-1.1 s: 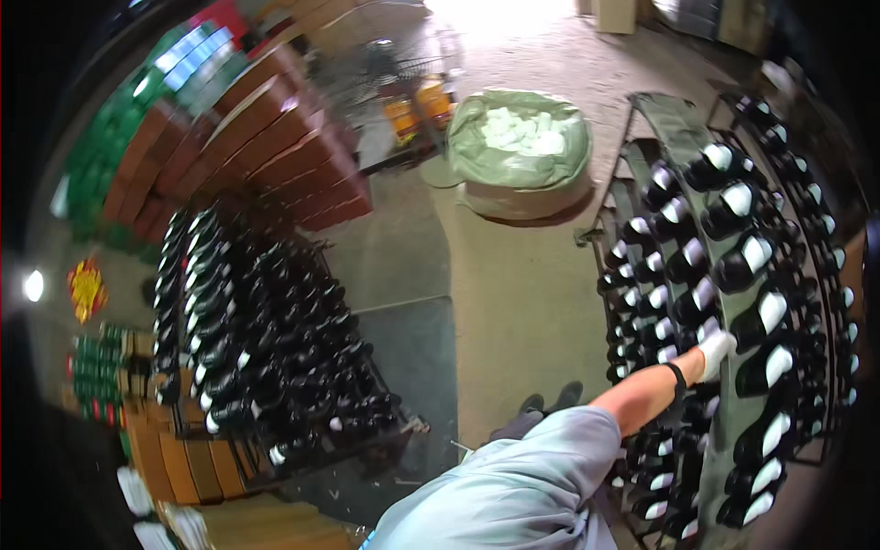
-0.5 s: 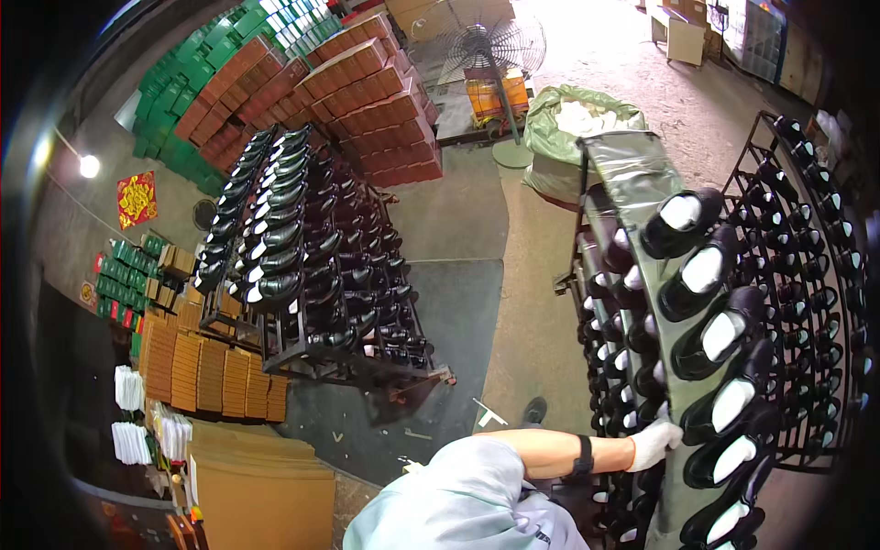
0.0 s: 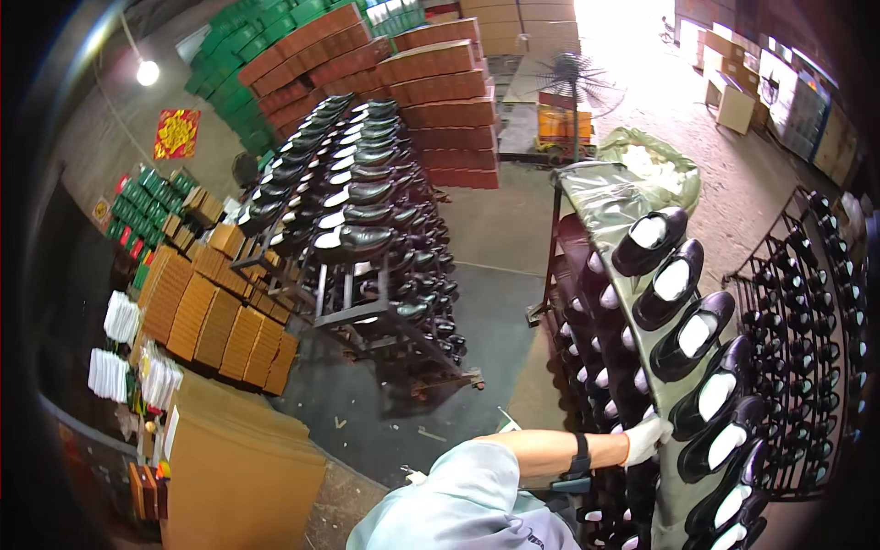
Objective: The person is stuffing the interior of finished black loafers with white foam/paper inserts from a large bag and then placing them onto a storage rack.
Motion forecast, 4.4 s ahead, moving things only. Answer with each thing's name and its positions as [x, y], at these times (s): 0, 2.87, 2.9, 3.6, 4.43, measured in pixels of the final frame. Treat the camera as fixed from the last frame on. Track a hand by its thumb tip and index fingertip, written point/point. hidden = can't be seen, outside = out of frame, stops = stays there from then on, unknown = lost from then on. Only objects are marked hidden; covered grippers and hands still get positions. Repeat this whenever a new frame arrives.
shoe rack with green-covered top shelf: [653, 378] [552, 171] stops
black metal shoe rack: [797, 351] [797, 351] [797, 351] [819, 334] [815, 305]
left hand: [670, 436]/[669, 431] [622, 329]/[615, 329] [634, 336]/[627, 337] [805, 239]/[797, 239] [806, 214]/[811, 220]
right hand: outside [771, 419]/[768, 422] [783, 421]/[778, 422] [854, 388]/[854, 375] [847, 362]/[844, 368]

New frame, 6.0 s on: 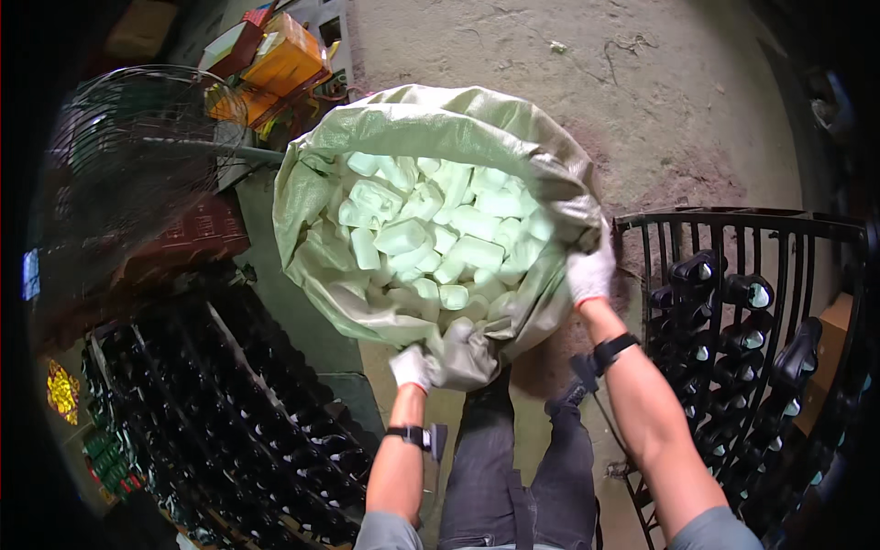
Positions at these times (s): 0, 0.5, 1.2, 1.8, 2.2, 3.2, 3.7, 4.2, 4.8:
large green woven sack of inserts: [437, 231] [489, 234] [529, 212] stops
white foam insert: hidden hidden hidden [712, 320] [834, 445] hidden hidden [856, 376] [860, 369]
left hand: [408, 353]/[407, 350] [495, 423]/[495, 418] [579, 185]/[570, 155] [738, 364]/[729, 299] unknown
right hand: [556, 242]/[585, 215] [670, 175]/[660, 149] [607, 190]/[618, 191] [740, 320]/[755, 284] unknown

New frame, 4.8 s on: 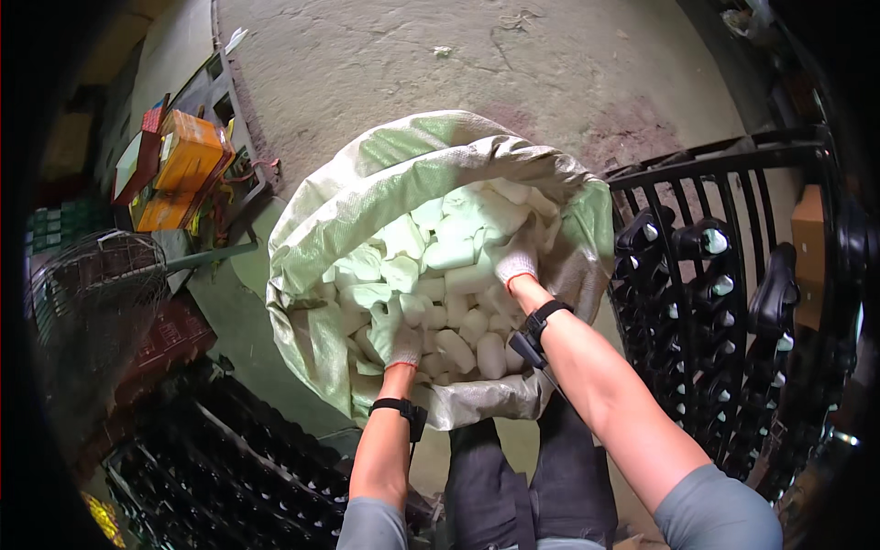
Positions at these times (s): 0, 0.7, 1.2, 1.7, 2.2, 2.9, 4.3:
white foam insert: hidden [670, 370] [848, 396] hidden [861, 342] [855, 352] [855, 352]
white foam insert: hidden hidden hidden [817, 384] hidden [854, 388] [841, 391]
white foam insert: hidden hidden hidden [774, 425] [827, 425] [826, 464] [827, 427]
left hand: [419, 321]/[394, 295] [370, 302]/[364, 298] [456, 335]/[425, 270] [783, 469]/[814, 423] unknown
right hand: [490, 244]/[521, 222] [693, 358]/[678, 330] unknown

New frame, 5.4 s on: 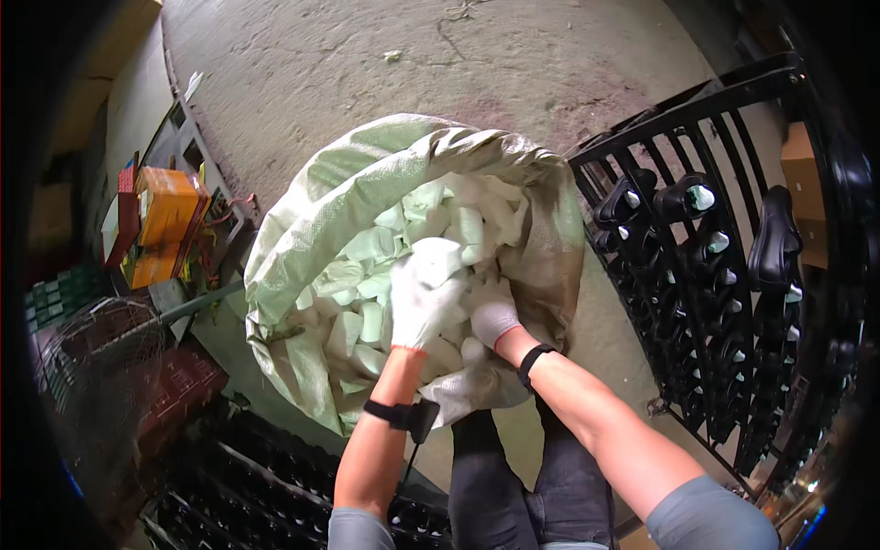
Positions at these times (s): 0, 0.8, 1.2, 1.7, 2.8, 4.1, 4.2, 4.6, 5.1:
white foam insert: hidden [792, 426] [841, 427] [836, 386] stops
white foam insert: hidden [803, 405] [830, 446] [815, 451] [831, 421] [823, 406] stops
white foam insert: hidden [788, 443] [813, 475] [797, 483] [814, 478] [814, 459] [816, 452] [812, 469] [828, 438]
left hand: [448, 280]/[437, 262] [782, 460]/[787, 434] [799, 494]/[817, 469] [786, 500]/[803, 472] [806, 494]/[817, 466] [805, 475]/[817, 450] [807, 471]/[817, 446] [809, 484]/[815, 452] [793, 493]/[798, 473]
right hand: [463, 315]/[451, 291] [817, 439]/[819, 404] unknown

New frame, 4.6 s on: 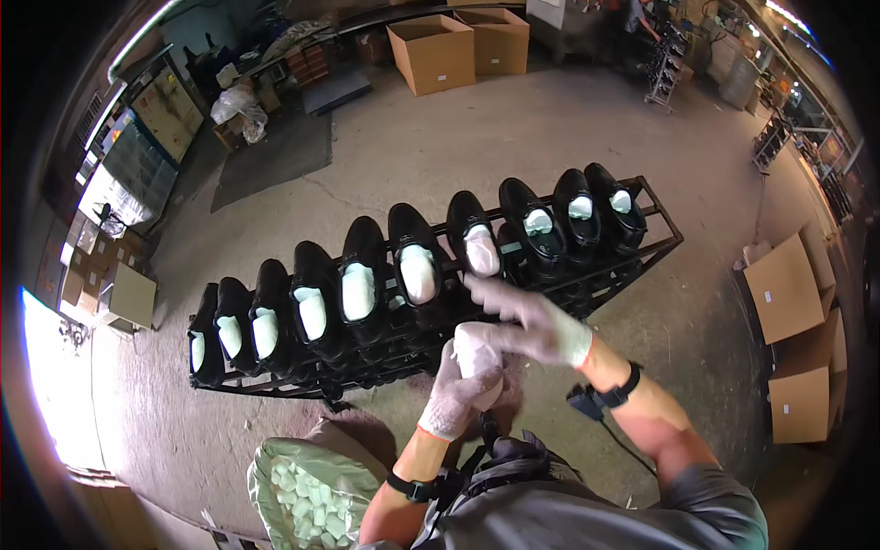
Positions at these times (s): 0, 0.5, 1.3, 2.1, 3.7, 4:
white foam insert: [477, 357] [543, 218] [556, 223] [542, 275] hidden hidden
white foam insert: hidden hidden hidden hidden [321, 514] [311, 471]
left hand: [493, 372]/[475, 333] [549, 368]/[545, 330] [546, 224]/[554, 218] [540, 244]/[534, 237] [315, 523]/[310, 520] [313, 509]/[305, 504]
right hand: [485, 337]/[471, 291] [540, 229]/[540, 217] [557, 245]/[555, 232] [549, 269]/[548, 252] [324, 517]/[319, 504] [315, 489]/[309, 470]

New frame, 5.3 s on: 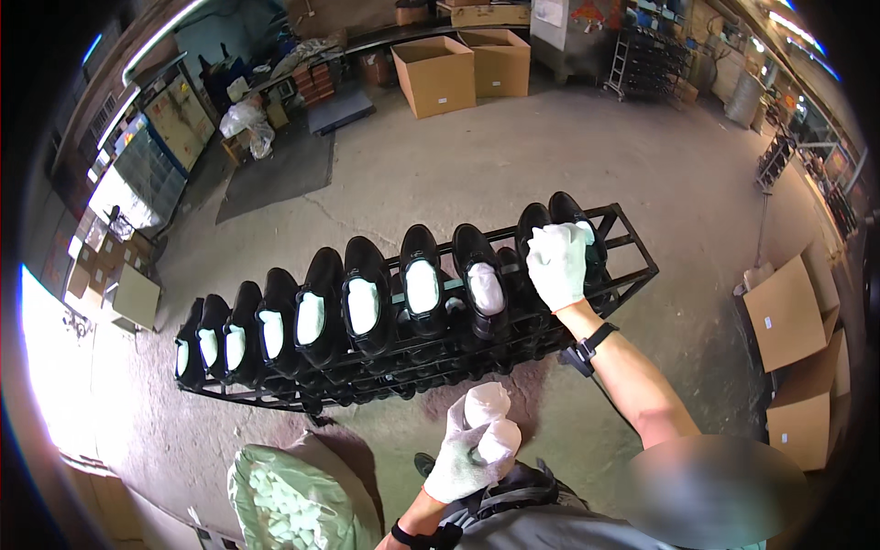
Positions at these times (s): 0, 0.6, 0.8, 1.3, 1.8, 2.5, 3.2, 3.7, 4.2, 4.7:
white foam insert: [547, 245] [538, 271] [536, 276] [540, 285] [550, 292] [545, 288] [557, 268] stops
white foam insert: [485, 404] [464, 404] [460, 399] [528, 379] [565, 344] [566, 355] [594, 326] [636, 228] [597, 223] [604, 236]
white foam insert: [499, 441] [477, 439] [473, 434] [531, 410] [569, 371] [567, 383] [571, 354] [617, 279] hidden hidden
left hand: [511, 458]/[504, 418] [489, 455]/[482, 421] [486, 450]/[476, 414] [538, 414]/[536, 372] [565, 358]/[570, 338] [565, 397]/[573, 367] [564, 345]/[584, 337] [626, 293]/[620, 271] [578, 217]/[599, 206] [579, 224]/[577, 222]
right hand: [536, 248]/[543, 232] [531, 267]/[539, 263] [530, 267]/[539, 263] [539, 277]/[541, 266] [554, 284]/[553, 276] [551, 279]/[550, 275] [598, 335]/[585, 287] [638, 214]/[641, 199] [593, 230]/[599, 211] [602, 240]/[604, 231]

